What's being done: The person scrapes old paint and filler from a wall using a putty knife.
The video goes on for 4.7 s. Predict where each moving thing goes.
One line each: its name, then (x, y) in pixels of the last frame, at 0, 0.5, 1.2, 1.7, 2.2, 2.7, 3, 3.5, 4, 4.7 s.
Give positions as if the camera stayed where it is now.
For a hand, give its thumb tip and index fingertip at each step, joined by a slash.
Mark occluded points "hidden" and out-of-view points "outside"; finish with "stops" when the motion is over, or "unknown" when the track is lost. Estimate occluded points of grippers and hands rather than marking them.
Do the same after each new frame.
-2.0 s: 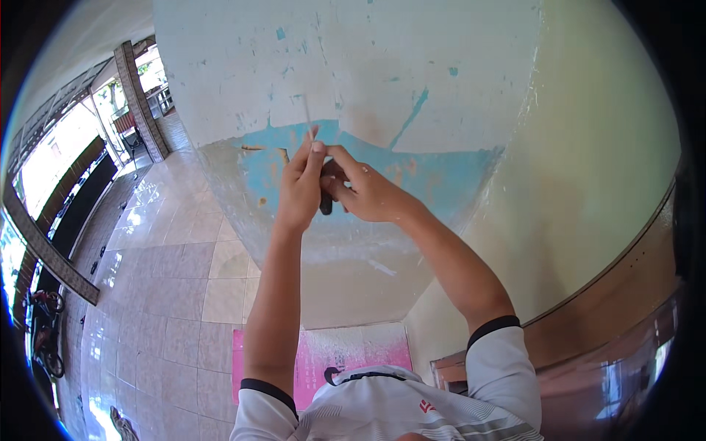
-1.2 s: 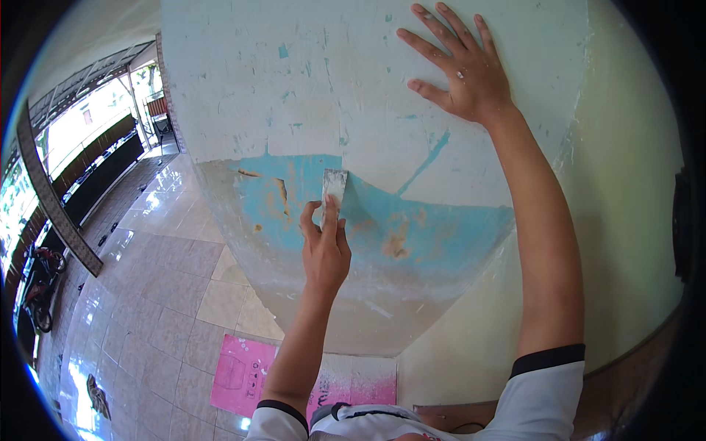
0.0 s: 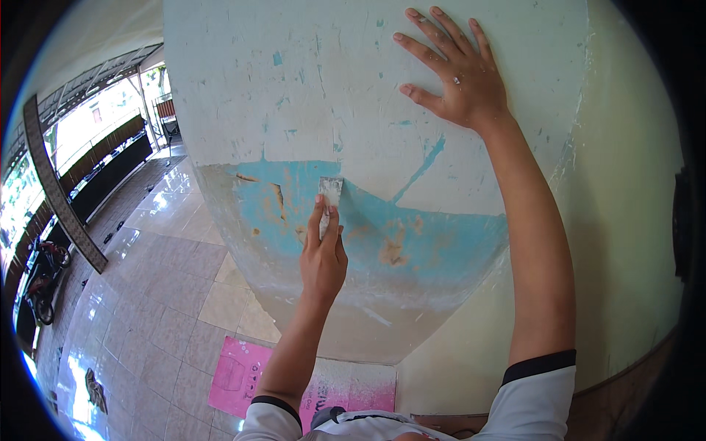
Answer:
metal putty knife with black handle: (328, 213) (330, 209) (336, 213) (341, 220) (340, 196) (343, 191) (343, 222) (342, 207) (345, 190) (349, 228)
left hand: (336, 225)/(335, 202) (336, 227)/(339, 200) (340, 224)/(343, 198) (349, 234)/(349, 210) (347, 215)/(352, 189) (349, 209)/(357, 184) (349, 233)/(356, 212) (349, 225)/(355, 204) (351, 212)/(358, 190) (352, 240)/(361, 221)

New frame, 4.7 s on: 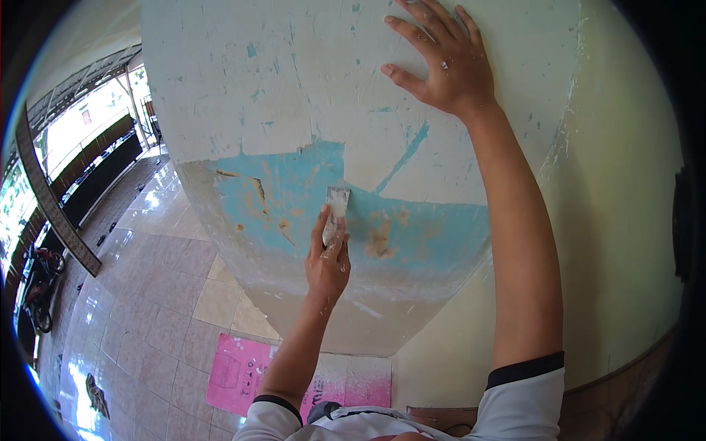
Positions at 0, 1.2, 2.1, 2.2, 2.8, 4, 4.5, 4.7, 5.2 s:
metal putty knife with black handle: (334, 220) (342, 188) (344, 214) (343, 210) (344, 220) (346, 198) (346, 188) (348, 189) (338, 197)
left hand: (338, 233)/(346, 213) (349, 205)/(353, 185) (349, 231)/(355, 211) (349, 227)/(355, 206) (348, 231)/(353, 213) (351, 212)/(358, 190) (350, 207)/(357, 185) (350, 208)/(358, 185) (341, 213)/(350, 189)

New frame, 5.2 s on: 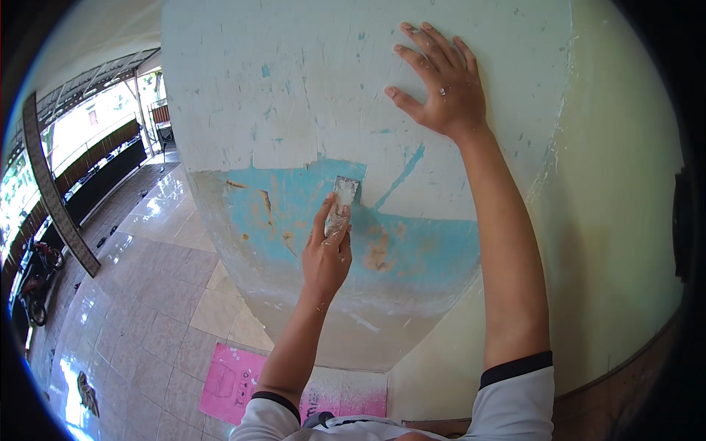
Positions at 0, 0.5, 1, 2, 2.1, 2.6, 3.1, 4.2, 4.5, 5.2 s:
metal putty knife with black handle: (339, 212) (333, 195) (326, 203) (326, 181) (351, 186) (404, 221) (403, 201) (392, 211) (391, 227) (387, 226)
left hand: (341, 226)/(350, 204) (335, 217)/(344, 194) (329, 219)/(337, 196) (318, 168)/(309, 142) (344, 171)/(338, 146) (307, 197)/(297, 131) (306, 196)/(293, 151) (300, 188)/(289, 154) (300, 188)/(290, 155) (295, 185)/(288, 154)
right hand: (391, 85)/(398, 52) (392, 83)/(397, 48) (391, 85)/(397, 51) (326, 202)/(340, 165) (342, 216)/(361, 177) (396, 241)/(414, 212) (394, 231)/(411, 197) (379, 240)/(399, 209) (375, 246)/(395, 217) (375, 245)/(397, 217)

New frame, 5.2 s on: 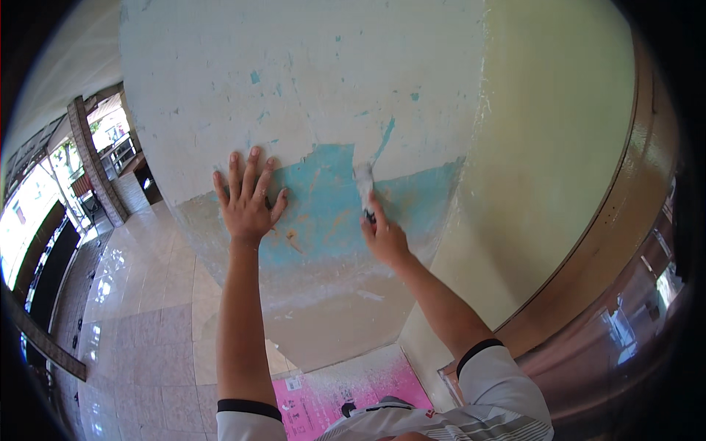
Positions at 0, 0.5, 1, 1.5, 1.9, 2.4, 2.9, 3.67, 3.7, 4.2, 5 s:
left hand: (284, 185)/(272, 158) (280, 187)/(270, 161) (279, 188)/(268, 162) (281, 188)/(269, 165) (280, 187)/(267, 167) (279, 187)/(265, 168) (279, 187)/(267, 167) (279, 187)/(269, 168) (280, 187)/(269, 169) (278, 187)/(264, 170) (277, 188)/(266, 165)

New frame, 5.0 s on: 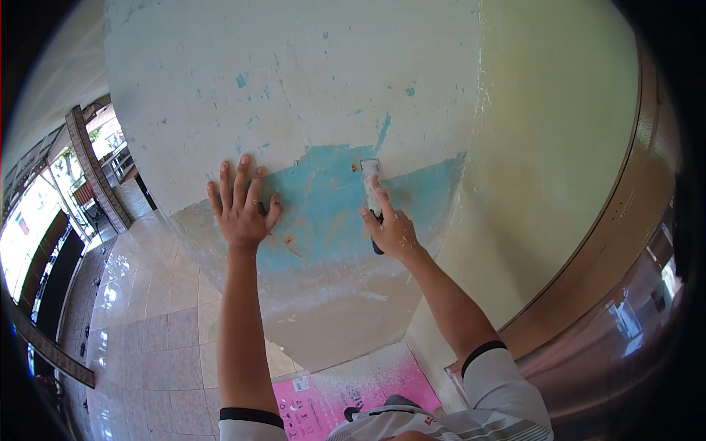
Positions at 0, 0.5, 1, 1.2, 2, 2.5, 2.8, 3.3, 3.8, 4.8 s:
metal putty knife with black handle: (373, 201) (376, 182) (394, 180) (394, 183) (396, 181) (398, 192) (393, 177) (395, 189) (396, 196) (395, 201)
right hand: (363, 209)/(376, 175) (368, 197)/(380, 163) (398, 184)/(390, 177) (396, 193)/(400, 174) (392, 198)/(400, 169) (390, 208)/(399, 179) (387, 197)/(395, 168) (385, 202)/(397, 175) (387, 209)/(397, 182) (388, 209)/(396, 181)

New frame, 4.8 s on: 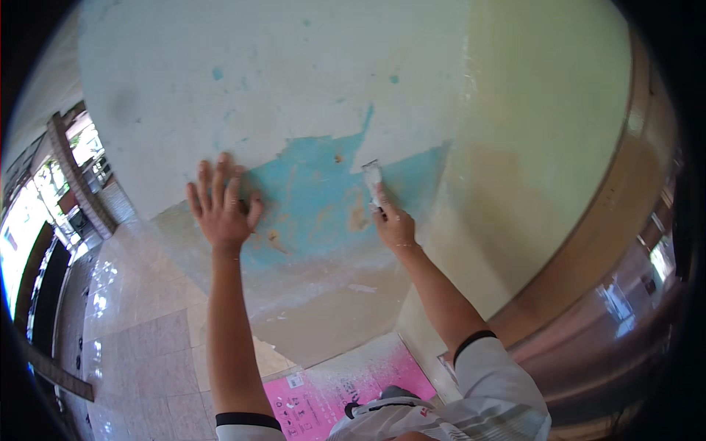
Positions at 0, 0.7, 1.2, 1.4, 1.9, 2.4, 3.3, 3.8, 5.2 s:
metal putty knife with black handle: (377, 193) (374, 198) (363, 187) (369, 202) (357, 211) (357, 210) (355, 192) (355, 193) (345, 218)
right hand: (371, 201)/(378, 173) (370, 212)/(373, 181) (360, 207)/(365, 179) (364, 215)/(369, 187) (352, 229)/(361, 200) (352, 227)/(359, 197) (348, 213)/(356, 180) (349, 215)/(356, 182) (337, 228)/(349, 201)

